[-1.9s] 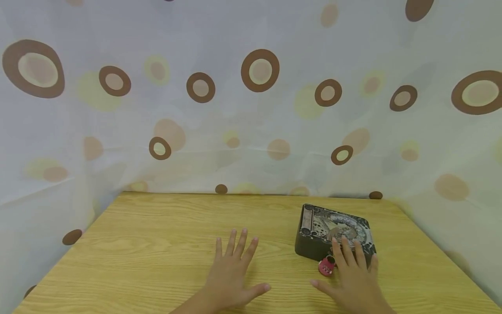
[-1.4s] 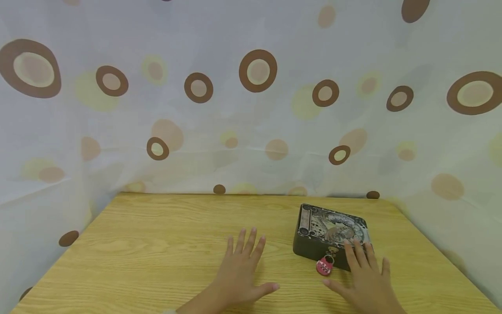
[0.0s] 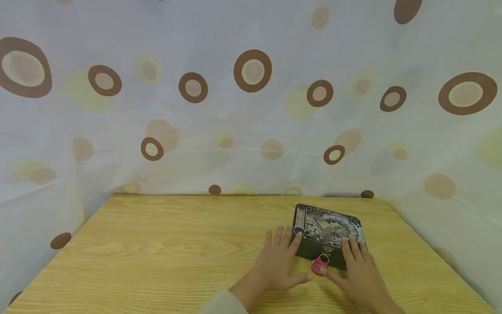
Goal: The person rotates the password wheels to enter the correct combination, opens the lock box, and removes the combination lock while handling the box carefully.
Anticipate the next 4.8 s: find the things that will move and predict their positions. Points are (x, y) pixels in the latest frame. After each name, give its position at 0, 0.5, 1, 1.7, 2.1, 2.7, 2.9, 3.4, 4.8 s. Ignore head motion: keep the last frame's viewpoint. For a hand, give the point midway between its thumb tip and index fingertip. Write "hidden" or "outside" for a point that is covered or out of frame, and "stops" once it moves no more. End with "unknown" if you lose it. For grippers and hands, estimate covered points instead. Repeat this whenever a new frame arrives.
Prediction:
black illustrated tin lock box: (328, 234) (328, 233) (328, 234) (326, 234) (321, 233) (313, 233) (310, 233) (303, 233) (284, 234)
pink combination padlock: (319, 266) (319, 266) (319, 266) (318, 267) (317, 268) (313, 267) (310, 266) (306, 267) (290, 269)
right hand: (336, 251) (335, 251) (335, 251) (333, 250) (330, 251) (322, 251) (319, 250) (313, 252) unknown

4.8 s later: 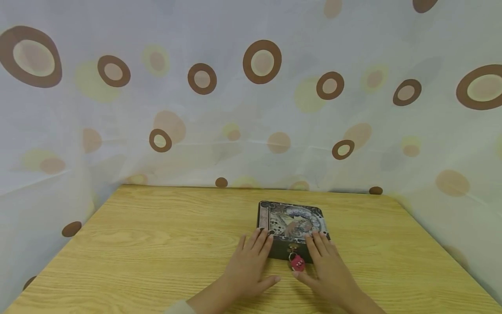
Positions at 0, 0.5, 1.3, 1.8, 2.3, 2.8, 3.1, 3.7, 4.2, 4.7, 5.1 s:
black illustrated tin lock box: (292, 229) (285, 229) (274, 227) (265, 228) (263, 228) stops
pink combination padlock: (297, 263) (292, 262) (279, 261) (270, 262) (267, 262) stops
left hand: (281, 251) (276, 251) (263, 251) (255, 252) unknown

